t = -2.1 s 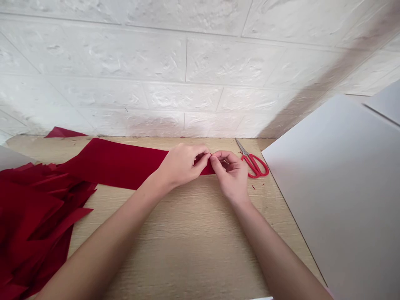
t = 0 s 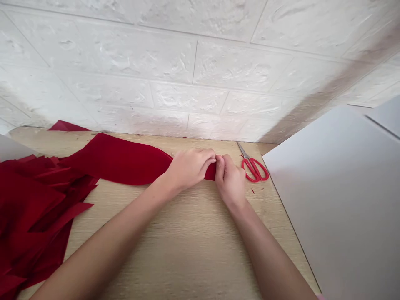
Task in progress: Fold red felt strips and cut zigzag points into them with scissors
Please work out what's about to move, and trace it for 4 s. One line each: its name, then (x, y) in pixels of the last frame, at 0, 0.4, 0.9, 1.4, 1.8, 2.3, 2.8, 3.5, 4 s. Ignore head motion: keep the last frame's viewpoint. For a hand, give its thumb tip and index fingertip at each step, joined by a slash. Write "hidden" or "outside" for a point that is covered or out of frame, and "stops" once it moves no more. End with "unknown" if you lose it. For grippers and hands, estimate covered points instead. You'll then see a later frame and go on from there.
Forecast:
long red felt strip: (141, 163) (142, 164) (157, 165) (145, 164) (145, 165) (143, 165) (138, 163) (151, 166) (140, 164)
left hand: (211, 158)/(210, 165) (216, 158)/(204, 165) (175, 146)/(161, 157) (151, 136)/(142, 148) (142, 139)/(135, 150) (145, 138)/(143, 140) (218, 182)/(212, 163) (146, 153)/(143, 142) (126, 148)/(122, 149)
right hand: (218, 156)/(214, 166) (224, 152)/(217, 167) (229, 150)/(224, 166) (216, 158)/(216, 165) (220, 158)/(221, 166) stops

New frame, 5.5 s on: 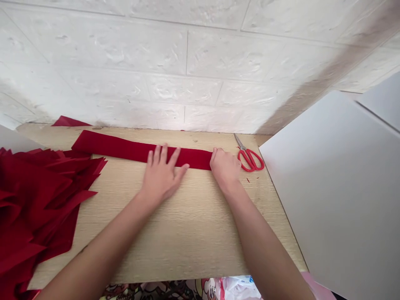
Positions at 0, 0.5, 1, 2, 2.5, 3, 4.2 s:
long red felt strip: (143, 152) (146, 155) (148, 154) (151, 155) (144, 154) (143, 154) (144, 150)
left hand: (187, 165)/(178, 148) (142, 152)/(124, 142) (223, 169)/(219, 149) (158, 145)/(157, 135) (126, 138)/(117, 130) (120, 138)/(114, 130) (206, 148)/(202, 156)

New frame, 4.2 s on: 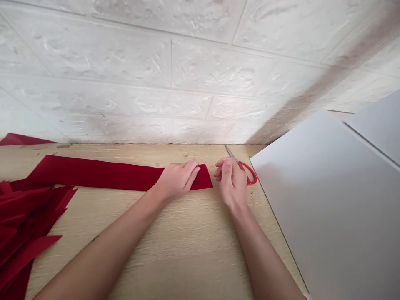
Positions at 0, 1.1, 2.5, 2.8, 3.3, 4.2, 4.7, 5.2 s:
long red felt strip: (122, 176) (123, 176) (118, 178) (118, 178) (123, 177) (68, 177) (70, 178) (72, 176)
left hand: (197, 167)/(193, 174) (198, 167)/(196, 171) (197, 166)/(195, 171) (196, 166)/(195, 172) (196, 163)/(189, 163) (89, 147)/(66, 153) (172, 149)/(176, 151) (171, 156)/(171, 162)
right hand: (227, 159)/(216, 167) (208, 169)/(203, 168) (203, 168)/(202, 167) (203, 168)/(201, 167) (206, 164)/(205, 164) (175, 158)/(172, 159) stops

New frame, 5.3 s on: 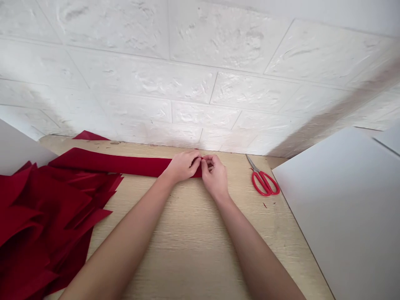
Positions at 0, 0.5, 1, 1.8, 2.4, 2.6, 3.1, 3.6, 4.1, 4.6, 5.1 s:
red-handled scissors: (261, 178) (261, 178) (261, 178) (261, 178) (257, 173) (229, 171) (224, 172) (231, 168) stops
left hand: (198, 159)/(198, 164) (199, 159)/(197, 162) (199, 157)/(196, 162) (198, 157)/(197, 162) (197, 155)/(196, 157) (196, 154)/(195, 156) (195, 154)/(195, 154) (197, 155)/(197, 156) (199, 158)/(199, 160) stops
right hand: (203, 160)/(201, 160) (205, 159)/(203, 160) (204, 160)/(205, 166) (215, 158)/(213, 162) (257, 176)/(257, 179) (245, 173)/(246, 178) (224, 177)/(230, 177) (206, 159)/(204, 157) (209, 157)/(205, 159) (208, 158)/(206, 160) (203, 159)/(207, 159)

